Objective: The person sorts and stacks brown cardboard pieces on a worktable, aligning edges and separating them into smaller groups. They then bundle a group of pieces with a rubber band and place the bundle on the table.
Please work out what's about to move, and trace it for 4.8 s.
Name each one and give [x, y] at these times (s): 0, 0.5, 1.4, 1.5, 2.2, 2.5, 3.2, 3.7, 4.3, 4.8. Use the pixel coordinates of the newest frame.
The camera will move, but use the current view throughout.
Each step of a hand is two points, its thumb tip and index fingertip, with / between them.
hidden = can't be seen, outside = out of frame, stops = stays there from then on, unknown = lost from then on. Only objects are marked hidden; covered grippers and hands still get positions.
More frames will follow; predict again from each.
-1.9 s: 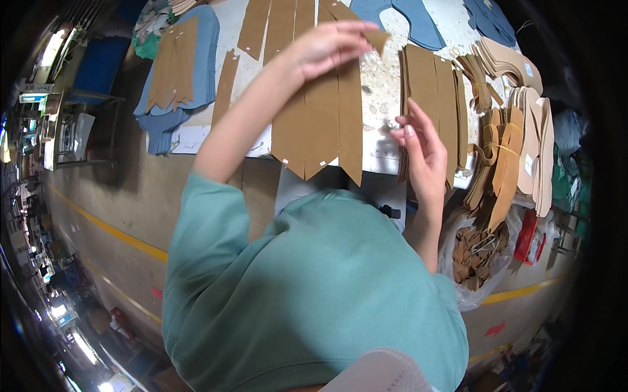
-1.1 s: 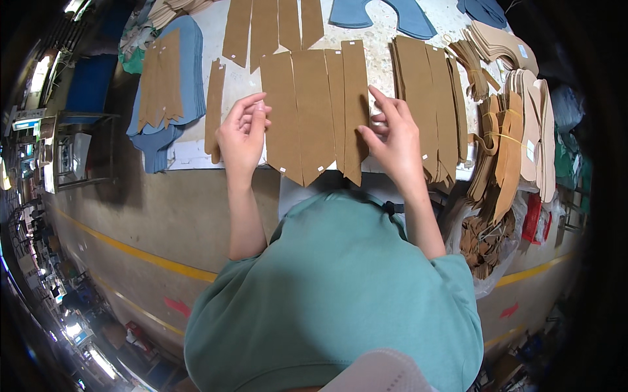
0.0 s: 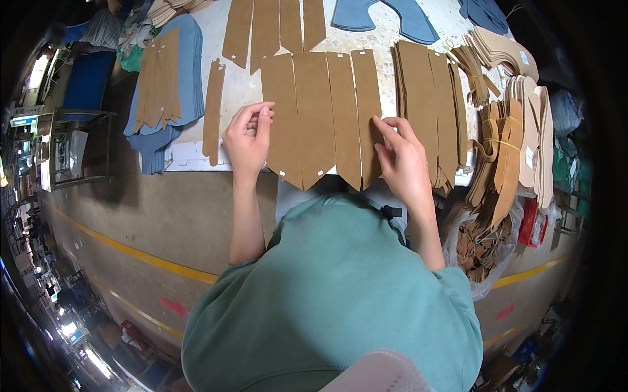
thin brown strip: hidden hidden hidden hidden [212, 108] [273, 140] [317, 129] stops
thin brown strip: hidden hidden hidden hidden hidden hidden [215, 110] [216, 96] [325, 149] [319, 144]
left hand: [265, 109]/[268, 106] [270, 110]/[272, 105] [209, 113]/[205, 113] [208, 123]/[203, 126] [216, 146]/[206, 143] [298, 173]/[299, 168] [202, 132]/[195, 131] [227, 129]/[223, 128] [274, 151]/[273, 148] [239, 140]/[237, 137]
right hand: [383, 147]/[378, 123] [379, 149]/[376, 119] [326, 133]/[326, 101] [355, 136]/[353, 109] [386, 134]/[383, 119] [307, 170]/[291, 151] [386, 114]/[385, 107] [362, 125]/[357, 111] [375, 146]/[375, 140] [410, 133]/[409, 129]

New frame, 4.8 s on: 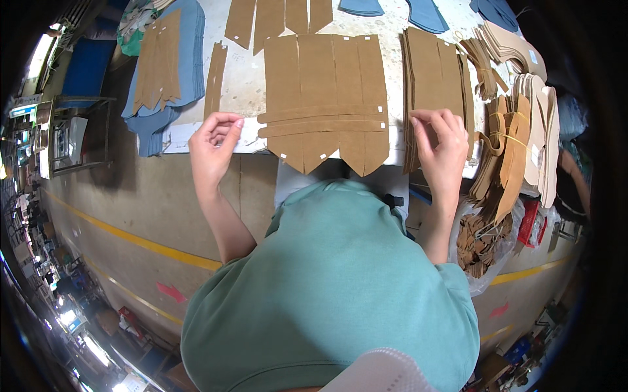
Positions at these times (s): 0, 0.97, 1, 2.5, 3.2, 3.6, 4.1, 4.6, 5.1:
narrow brown pointed piece: [374, 99] [374, 99] [374, 99] [374, 99] [374, 99] [374, 99] [375, 102] [369, 92] [453, 109]
thin brown strip: [321, 113] [323, 112] [322, 112] [463, 91] [463, 104] [461, 107] hidden hidden hidden
thin brown strip: [322, 127] [323, 108] [322, 108] [467, 91] [468, 105] [465, 108] [470, 104] stops
left hand: [240, 121]/[238, 118] [262, 114]/[259, 111] [261, 113]/[258, 110] [459, 48]/[450, 42] [449, 83]/[467, 86] [454, 88]/[466, 90] [374, 33]/[366, 26] [356, 21]/[357, 12] [341, 36]/[342, 26]
right hand: [416, 121]/[416, 116] [382, 106]/[383, 103] [382, 106]/[382, 102] [470, 130]/[476, 114] [463, 131]/[480, 114] [460, 131]/[469, 118] [391, 135]/[407, 132] [378, 131]/[380, 122] [351, 142]/[352, 132]

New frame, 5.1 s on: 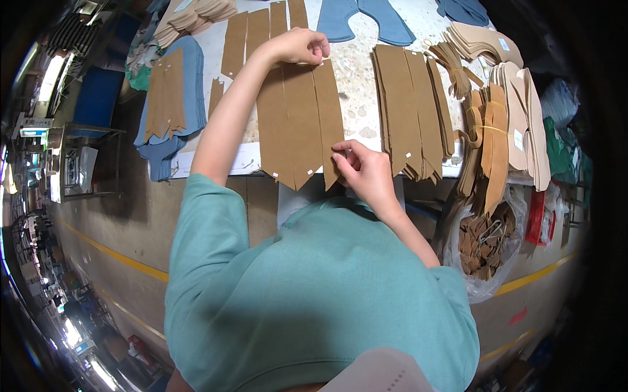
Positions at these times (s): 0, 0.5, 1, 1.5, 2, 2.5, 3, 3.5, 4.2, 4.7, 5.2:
narrow brown pointed piece: [330, 122] [333, 123] [425, 99] [424, 108] stops
wide brown pointed piece: [303, 124] [303, 124] [303, 124] [303, 124] [303, 125] [281, 122] [399, 110] [399, 110] hidden hidden hidden
wide brown pointed piece: [274, 127] [274, 127] [274, 127] [274, 127] [274, 127] [274, 127] [261, 127] [273, 129] [413, 108] [408, 109] [398, 104]
left hand: [321, 64]/[322, 54] [336, 76]/[337, 62] [415, 38]/[414, 30] [411, 49]/[409, 39] [298, 72]/[295, 64] [281, 62]/[278, 58] [268, 74]/[268, 68] [269, 81]/[267, 71] [392, 58]/[392, 47] [387, 48]/[385, 37] [286, 45]/[282, 41]
right hand: [337, 159]/[337, 149] [349, 105]/[378, 67] [428, 144]/[443, 116] [427, 159]/[426, 149] [333, 182]/[327, 156] [303, 192]/[289, 171] [287, 193]/[276, 170] [289, 206]/[273, 176] [411, 175]/[400, 160] [422, 182]/[413, 173] [372, 124]/[376, 101]

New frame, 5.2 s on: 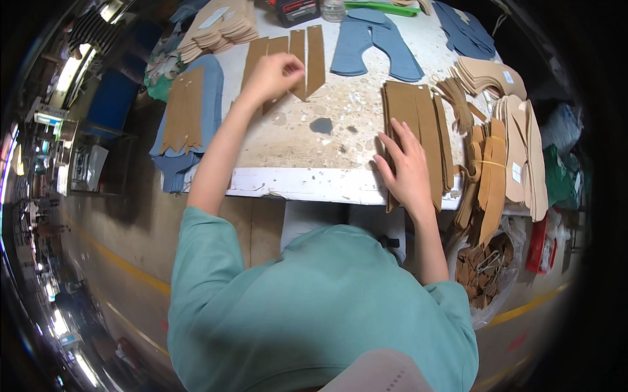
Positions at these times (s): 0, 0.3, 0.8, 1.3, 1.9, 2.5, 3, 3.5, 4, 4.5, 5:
narrow brown pointed piece: [316, 59] [316, 53] [338, 119] [353, 141] [362, 137] [363, 148] [361, 143] [352, 127] stops
narrow brown pointed piece: [297, 47] [297, 47] [297, 47] [297, 55] [321, 92] [339, 147] [339, 141] [325, 125] stops
wide brown pointed piece: [278, 46] [278, 46] [278, 46] [278, 46] [278, 46] [278, 46] [278, 46] [274, 66] [303, 119] [305, 149] [306, 148]
wide brown pointed piece: [254, 57] [254, 57] [254, 57] [254, 57] [254, 57] [254, 57] [254, 57] [254, 57] [254, 57] [254, 57] [259, 79]
left hand: [303, 75]/[300, 70] [318, 85]/[315, 78] [314, 107]/[312, 97] [302, 82]/[298, 73] [327, 133]/[329, 126] [345, 175]/[340, 139] [346, 187]/[342, 168] [271, 103]/[271, 94] [296, 163]/[301, 153] [269, 130]/[265, 117] [263, 113]/[266, 109]
right hand: [378, 157]/[383, 135] [363, 169]/[365, 148] [346, 156]/[344, 135] [359, 185]/[357, 160] [370, 163]/[370, 143] [380, 204]/[379, 188] [374, 190]/[370, 174] [344, 172]/[350, 141] [327, 166]/[339, 136] [324, 192]/[321, 170] [327, 177]/[327, 153]

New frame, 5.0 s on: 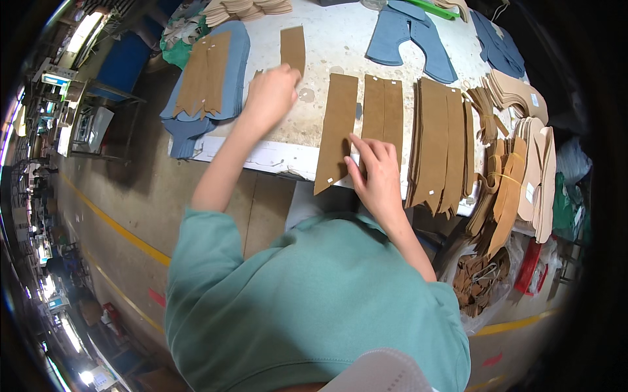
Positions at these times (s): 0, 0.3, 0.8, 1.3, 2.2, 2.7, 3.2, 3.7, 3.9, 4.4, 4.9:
wide brown pointed piece: [338, 129] [335, 126] [344, 130] [348, 118] stops
wide brown pointed piece: [292, 51] [303, 114] [313, 121] [320, 115] stops
thin brown strip: [260, 103] [260, 103] [260, 103] [260, 103] [278, 106] [350, 142] [344, 143] stops
thin brown strip: [254, 116] [254, 116] [254, 116] [254, 116] [284, 98] [355, 132] [347, 133] [350, 133] [343, 121] [346, 129] [347, 133]
left hand: [289, 87]/[293, 83] [307, 176]/[311, 158] [314, 134]/[309, 110] [248, 126]/[234, 118] [282, 99]/[285, 97] [310, 127]/[310, 129] [301, 135]/[299, 130] [302, 134]/[302, 129] [295, 119]/[293, 114] [289, 116]/[290, 109] [295, 127]/[294, 123]
right hand: [349, 162]/[352, 138] [341, 146]/[347, 112] [352, 136]/[356, 108] [409, 161]/[413, 143] [418, 158]/[416, 145] [418, 157]/[416, 144] [399, 134]/[399, 126] [401, 131]/[399, 127] [399, 132]/[393, 126] [411, 136]/[409, 129] [402, 141]/[404, 136]

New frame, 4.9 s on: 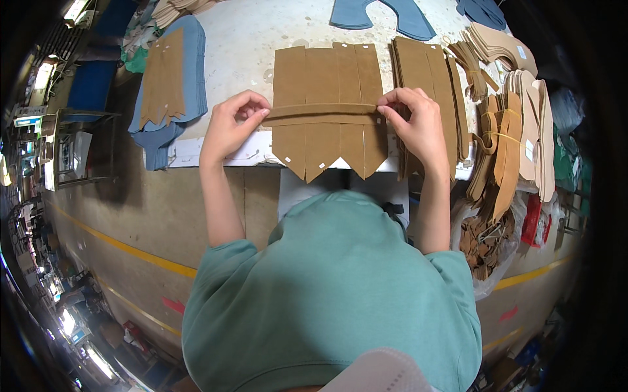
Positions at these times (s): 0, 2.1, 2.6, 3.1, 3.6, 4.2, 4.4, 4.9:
narrow brown pointed piece: [371, 96] [371, 96] [371, 96] [374, 107] [361, 97] [444, 112] [444, 112] hidden
narrow brown pointed piece: [348, 96] [348, 96] [348, 96] [348, 96] [348, 96] [349, 108] [355, 101] [453, 115]
thin brown strip: [322, 120] [450, 102] hidden hidden hidden hidden hidden hidden
thin brown strip: [323, 109] [454, 102] [460, 107] stops
left hand: [265, 112]/[264, 108] [446, 55]/[441, 50] [409, 2]/outside [363, 52]/[357, 43] [350, 34]/[347, 31] [339, 52]/[340, 44] [346, 48]/[343, 40] [432, 45]/[432, 34]
right hand: [384, 109]/[385, 103] [465, 144]/[464, 129] [479, 168]/[478, 157] [377, 141]/[391, 138] [371, 137]/[375, 130] [342, 155]/[362, 155] [351, 150]/[367, 154] [451, 159]/[449, 154]

